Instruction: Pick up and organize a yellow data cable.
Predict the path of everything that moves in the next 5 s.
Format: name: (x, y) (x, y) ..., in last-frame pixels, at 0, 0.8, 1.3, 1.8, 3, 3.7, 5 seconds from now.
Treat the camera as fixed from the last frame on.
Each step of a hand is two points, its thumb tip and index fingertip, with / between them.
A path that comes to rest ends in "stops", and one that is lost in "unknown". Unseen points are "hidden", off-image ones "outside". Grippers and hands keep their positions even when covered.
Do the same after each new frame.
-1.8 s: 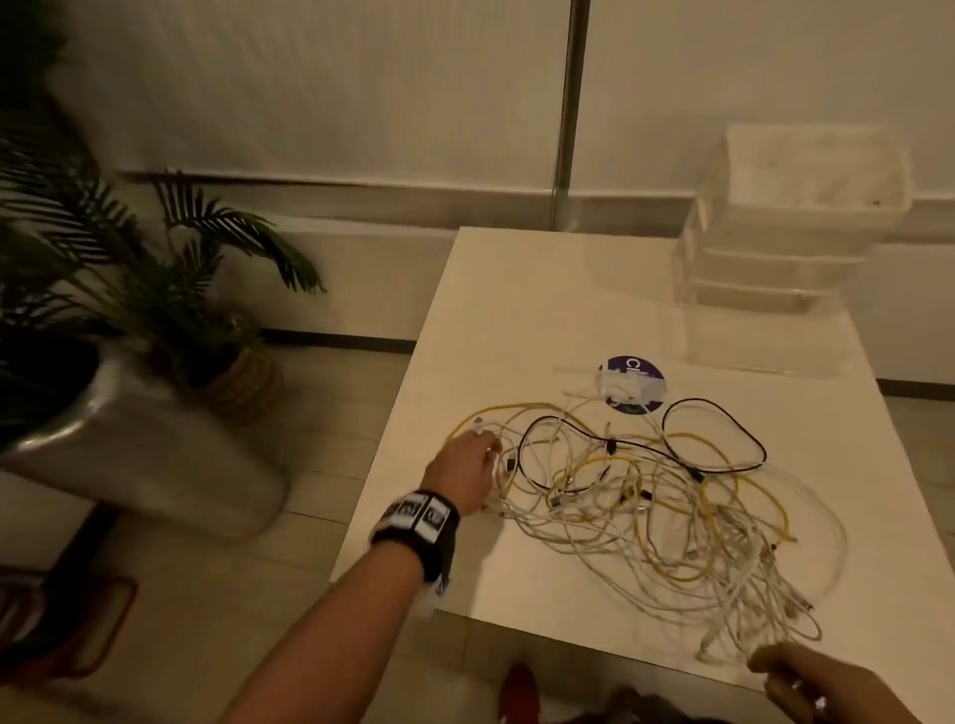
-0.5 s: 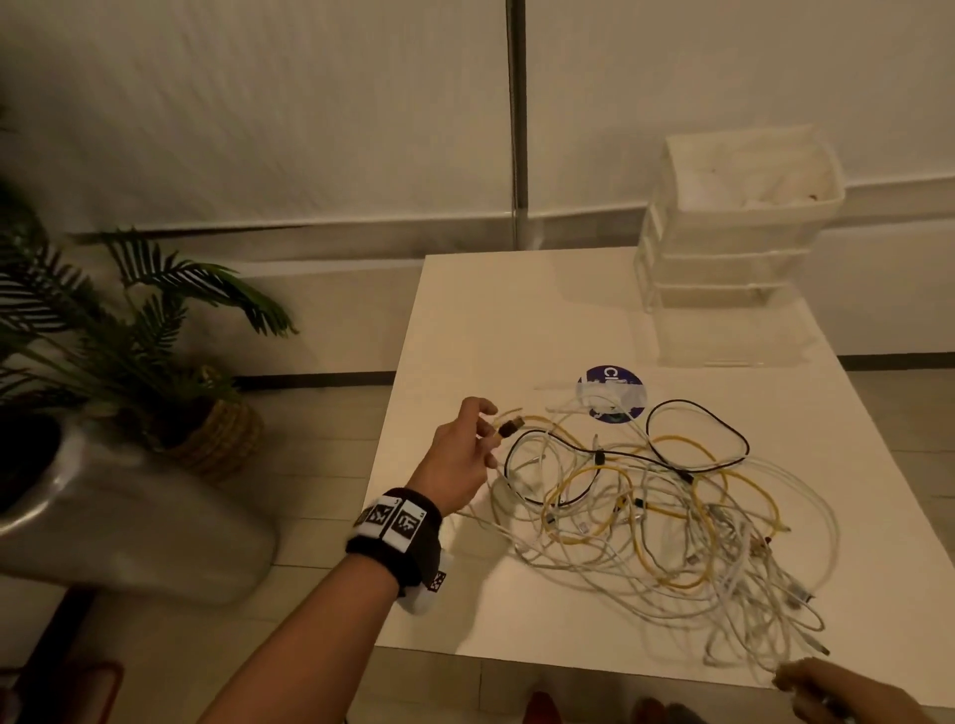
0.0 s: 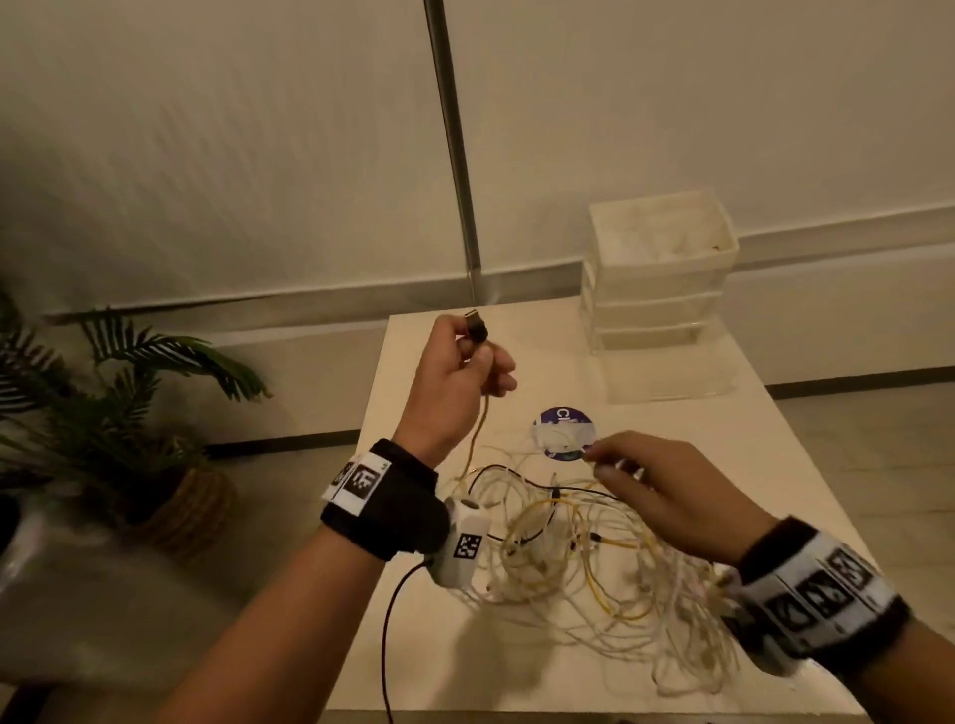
yellow data cable with black plug: (477, 430) (488, 409) (532, 291) (527, 223) (548, 398) (457, 633) (543, 681)
left hand: (477, 350)/(484, 339) (496, 363)/(482, 329) (478, 225)/(490, 242) (569, 322)/(572, 257) (538, 296)/(542, 314) (443, 372)/(438, 421) (585, 474)/(550, 534)
right hand: (599, 476)/(582, 465) (547, 354)/(552, 386) (586, 370)/(581, 377) (613, 312)/(606, 335) (640, 367)/(611, 389) outside (633, 588)/(640, 585)

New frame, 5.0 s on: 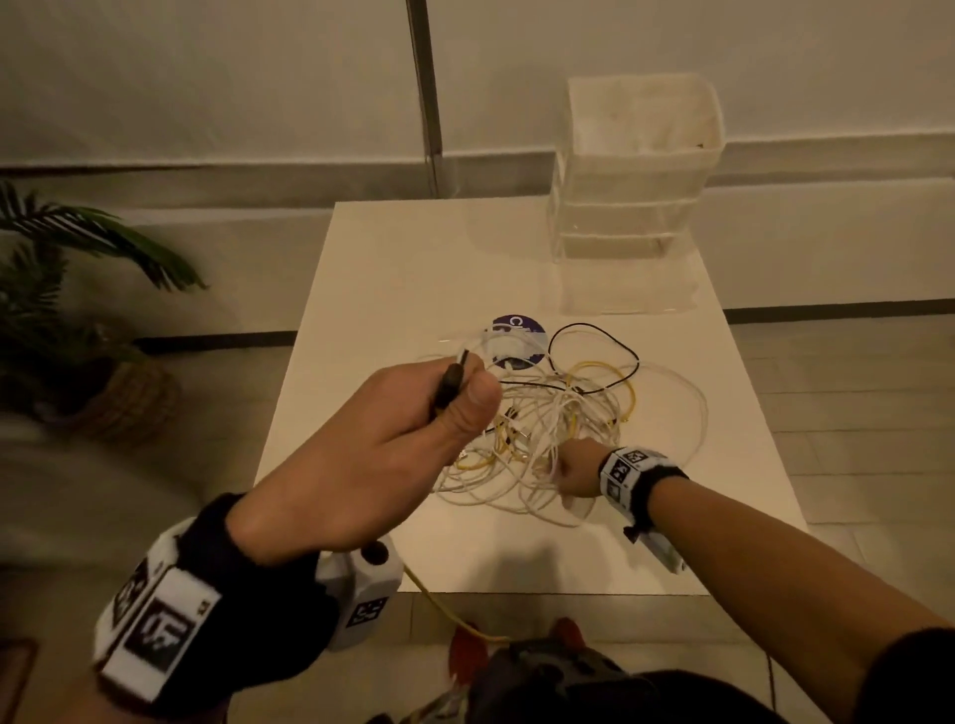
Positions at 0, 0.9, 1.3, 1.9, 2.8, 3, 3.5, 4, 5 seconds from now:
yellow data cable with black plug: (424, 591) (375, 464) (339, 456) (157, 572) (468, 389) (483, 392) (252, 379) (433, 520) (435, 473)
white data cable: hidden hidden hidden (448, 416) (533, 333) (534, 359) (415, 325) (565, 288) (543, 224)
left hand: (499, 373)/(456, 439) (409, 278)/(427, 349) (329, 250)/(375, 311) (170, 370)/(236, 415) (549, 177)/(581, 190) (495, 152)/(548, 201) (375, 132)/(350, 202) (508, 239)/(504, 259) (470, 155)/(494, 171)
right hand: (562, 489)/(569, 487) (510, 358)/(513, 361) (487, 424)/(482, 412) (455, 402)/(461, 395) (540, 199)/(518, 203) (523, 254)/(495, 222) (551, 344)/(552, 376) (572, 275)/(537, 292) (592, 267)/(560, 288)

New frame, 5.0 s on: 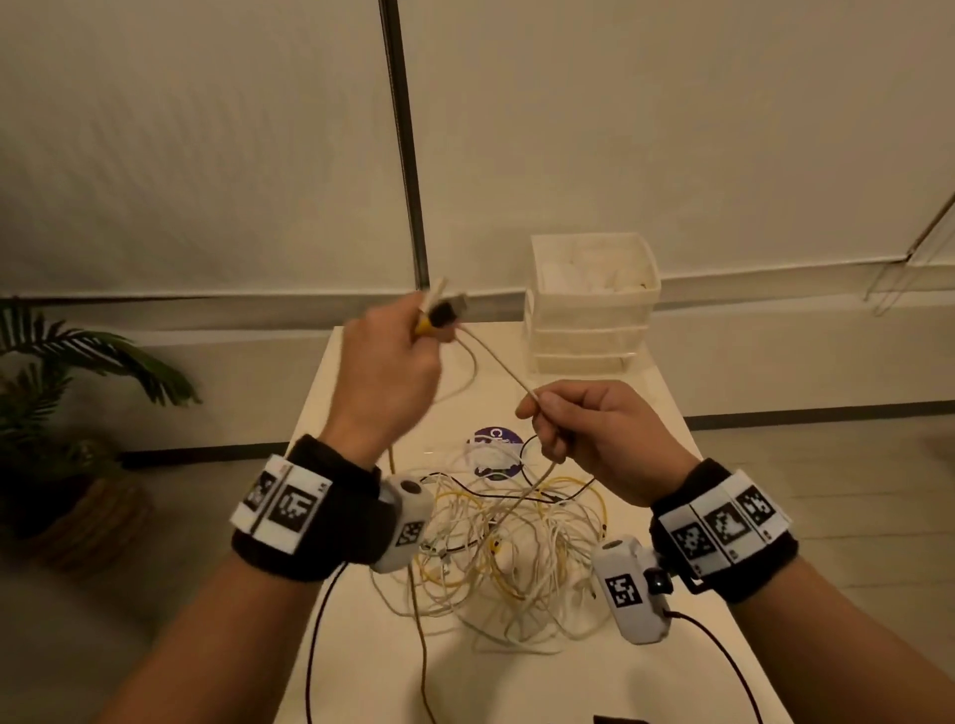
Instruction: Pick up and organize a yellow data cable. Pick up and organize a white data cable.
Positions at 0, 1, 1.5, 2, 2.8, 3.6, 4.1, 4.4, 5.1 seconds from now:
yellow data cable with black plug: (410, 582) (384, 589) (336, 656) (380, 545) (513, 548) (467, 524) (382, 493) (303, 639) (368, 541)
white data cable: (500, 366) (487, 369) (472, 605) (487, 634) (535, 574) (479, 542) (400, 562) (365, 625) (393, 655)
white data cable: (658, 487) (658, 487) (658, 487) (658, 487) (661, 499) (491, 464) (432, 444) (437, 482) (501, 416)
left hand: (443, 318)/(461, 330) (397, 308)/(415, 321) (364, 341)/(387, 367) (384, 353)/(387, 416) (518, 376)/(533, 426) (471, 334)/(518, 341) (330, 300)/(390, 354) (415, 383)/(441, 404) (475, 416)/(477, 432)
right hand: (541, 398)/(517, 414) (555, 420)/(527, 431) unknown

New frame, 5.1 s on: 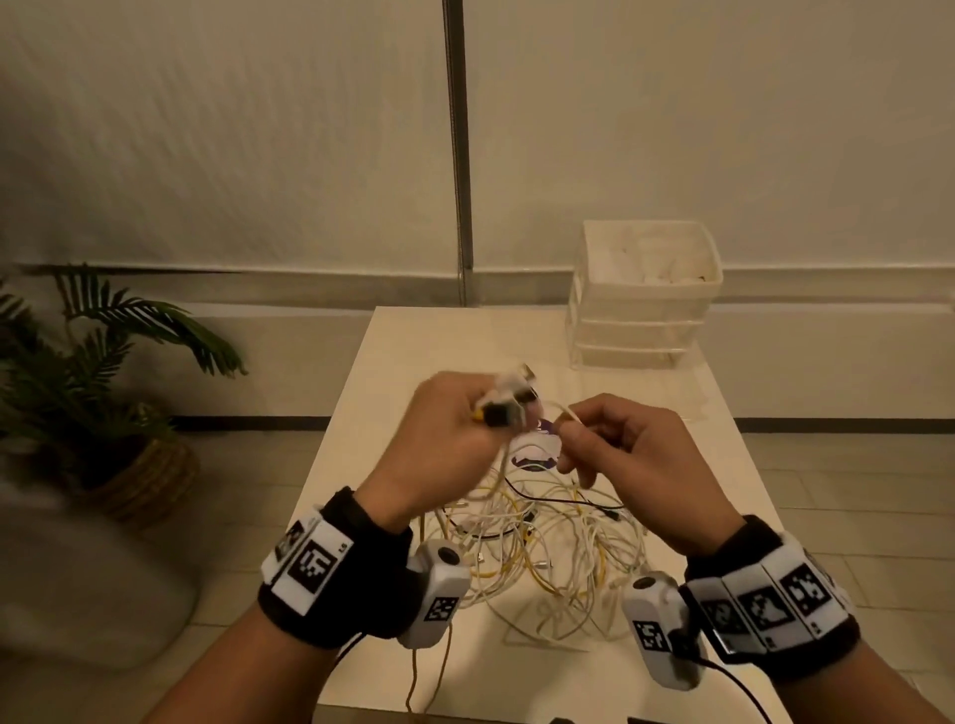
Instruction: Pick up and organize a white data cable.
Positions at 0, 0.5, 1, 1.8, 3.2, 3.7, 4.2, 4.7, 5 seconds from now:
yellow data cable with black plug: (422, 530) (411, 462) (435, 659) (440, 663) hidden hidden hidden (486, 639) (510, 631)
white data cable: (446, 649) (470, 619) (456, 667) (471, 658) hidden hidden hidden (489, 639) (521, 634)
white data cable: (558, 411) (451, 349) (488, 356) (422, 366) hidden hidden hidden (514, 643) (505, 629)
left hand: (536, 410)/(538, 427) (378, 266)/(393, 271) (519, 424)/(567, 403) (511, 428)/(570, 405) unknown
right hand: (563, 428)/(557, 432) (529, 441)/(524, 466) (565, 419)/(549, 455) (568, 442)/(550, 463) unknown

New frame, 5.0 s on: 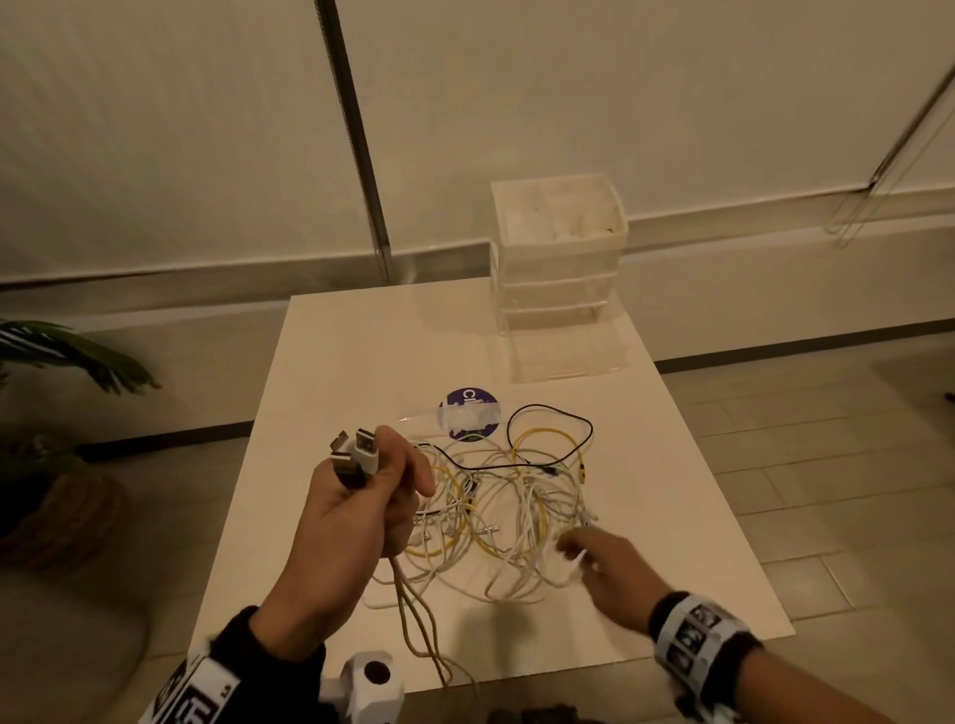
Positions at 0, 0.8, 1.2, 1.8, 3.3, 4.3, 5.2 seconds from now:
yellow data cable with black plug: (415, 612) (448, 544) (422, 523) (421, 500) (393, 588) (371, 584) (386, 573)
white data cable: (427, 612) (458, 543) (437, 534) (434, 520) (404, 592) (386, 581) (403, 577)
white data cable: (404, 612) (453, 550) (432, 542) (432, 542) (400, 593) (398, 578) (421, 580)
white data cable: (567, 555) (569, 456) (535, 371) (475, 411) (508, 441) (446, 321) (450, 340)
left hand: (392, 435)/(422, 496) (434, 355)/(468, 400) (417, 347)/(454, 389) (458, 339)/(466, 345) (490, 347)/(470, 385) (344, 281)/(323, 282) (364, 278)/(390, 275)
right hand: (600, 569)/(557, 549) (582, 411)/(582, 413) (537, 293)/(518, 279) (453, 358)/(469, 352) (497, 397)/(491, 418) (514, 389)/(504, 412) (483, 403)/(490, 431)

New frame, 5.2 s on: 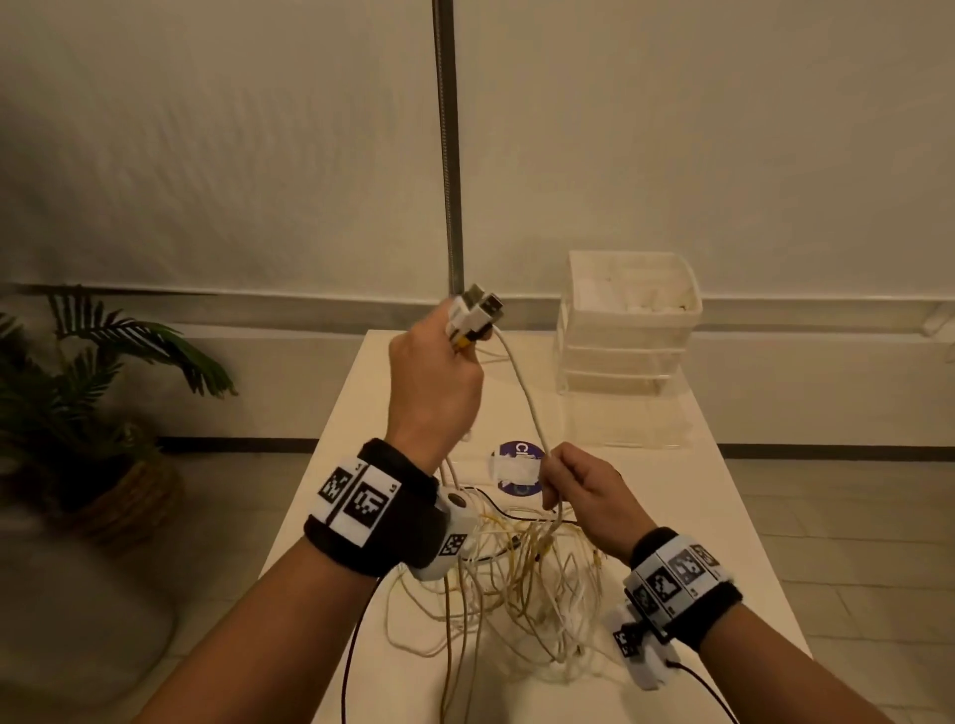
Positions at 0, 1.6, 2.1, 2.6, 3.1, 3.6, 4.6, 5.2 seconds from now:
yellow data cable with black plug: (446, 612) hidden hidden hidden (449, 619) (477, 557) (447, 575) (367, 621)
white data cable: (461, 620) hidden hidden hidden (471, 620) (486, 557) (457, 576) (375, 629)
white data cable: (477, 627) hidden hidden hidden (463, 606) (490, 570) (463, 581) (376, 652)
white data cable: (525, 396) hidden hidden hidden (505, 628) (527, 586) (470, 592) (416, 579)
white data cable: hidden (606, 544) (606, 544) (606, 544) (606, 536) (635, 504) (493, 524) (464, 477)

